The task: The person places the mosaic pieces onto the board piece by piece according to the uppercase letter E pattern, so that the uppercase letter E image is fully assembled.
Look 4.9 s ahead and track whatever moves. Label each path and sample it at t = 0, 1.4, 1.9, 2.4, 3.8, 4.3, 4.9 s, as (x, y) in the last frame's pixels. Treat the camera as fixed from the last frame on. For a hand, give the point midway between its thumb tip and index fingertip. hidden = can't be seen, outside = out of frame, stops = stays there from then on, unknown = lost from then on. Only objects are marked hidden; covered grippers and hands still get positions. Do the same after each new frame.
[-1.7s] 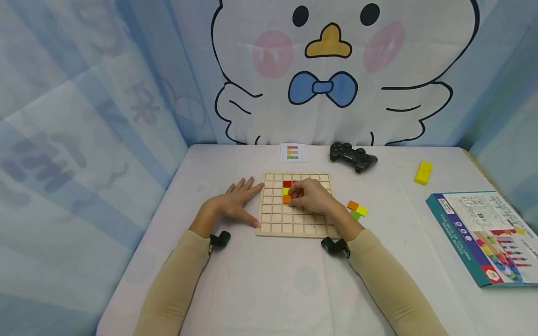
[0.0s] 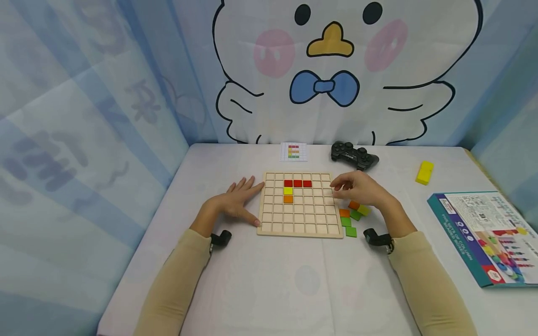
orange square tile: (354, 205) (353, 204) (352, 202) (349, 195) (320, 188) (304, 186) (300, 192)
right hand: (333, 191) (351, 201) (348, 201) (347, 193) (318, 184) (305, 185) (302, 192)

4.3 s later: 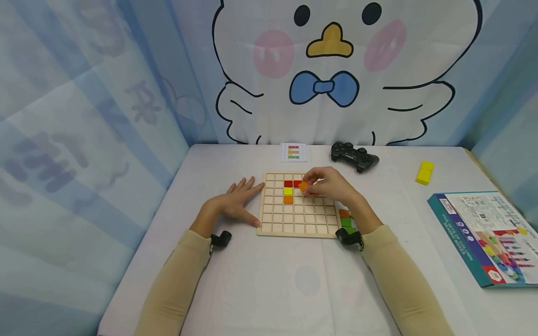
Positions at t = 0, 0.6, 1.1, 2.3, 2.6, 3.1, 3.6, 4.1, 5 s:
orange square tile: (303, 187) (300, 193) (300, 198) stops
right hand: (305, 186) (302, 193) (301, 198) (303, 194) (310, 194) (328, 192) (341, 204) (343, 211) (343, 208)

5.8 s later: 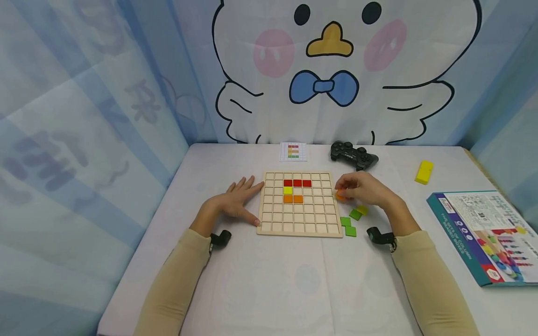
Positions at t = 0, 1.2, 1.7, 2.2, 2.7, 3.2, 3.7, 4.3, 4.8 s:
orange square tile: (340, 195) (320, 188) (311, 192) (308, 198) stops
right hand: (339, 192) (322, 187) (312, 193) (310, 197) (310, 199) (310, 199) (316, 192) (331, 191) (347, 195)

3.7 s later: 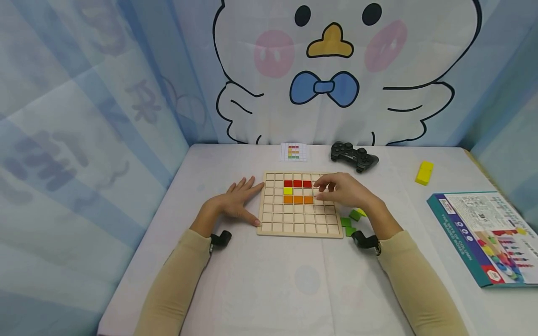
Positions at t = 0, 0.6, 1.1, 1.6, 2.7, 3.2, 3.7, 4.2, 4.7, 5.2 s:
yellow square tile: (361, 212) (361, 212) (361, 212) (362, 210) (361, 203) (356, 194) (341, 183) (325, 187) (303, 187) (293, 192)
right hand: (317, 192) (332, 191) (348, 195) (360, 207) (360, 203) (354, 191) (342, 183) (327, 187) (306, 187) (295, 193)

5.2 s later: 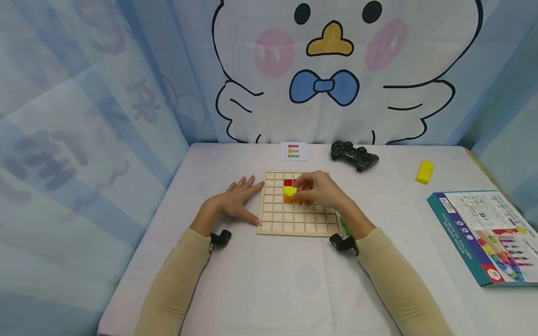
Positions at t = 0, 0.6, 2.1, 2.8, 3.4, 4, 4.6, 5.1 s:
yellow square tile: (293, 191) (289, 201) (287, 207) stops
right hand: (294, 193) (291, 203) (291, 203) (305, 193) (329, 191) (346, 202) (355, 213) (355, 211)

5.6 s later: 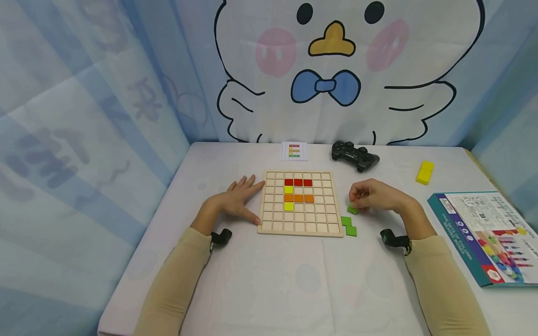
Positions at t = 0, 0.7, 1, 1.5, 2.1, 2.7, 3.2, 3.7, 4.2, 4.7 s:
green square tile: (353, 208) (344, 196) (339, 194) (327, 191) (305, 190) (297, 198) (291, 206) (290, 214) stops
right hand: (352, 205) (346, 195) (342, 193) (330, 193) (309, 191) (300, 200) (294, 208) (293, 216) stops

